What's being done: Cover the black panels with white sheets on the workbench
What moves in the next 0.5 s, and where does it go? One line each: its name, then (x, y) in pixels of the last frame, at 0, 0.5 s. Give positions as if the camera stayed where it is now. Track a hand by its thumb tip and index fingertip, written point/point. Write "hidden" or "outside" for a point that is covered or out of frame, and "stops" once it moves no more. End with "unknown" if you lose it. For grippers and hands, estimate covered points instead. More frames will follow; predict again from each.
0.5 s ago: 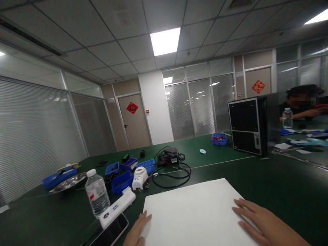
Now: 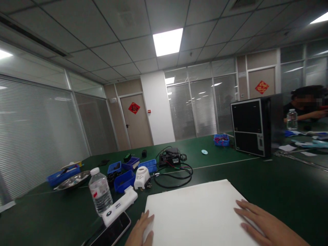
right hand: (245, 226)/(237, 212) (240, 190)/(248, 202)

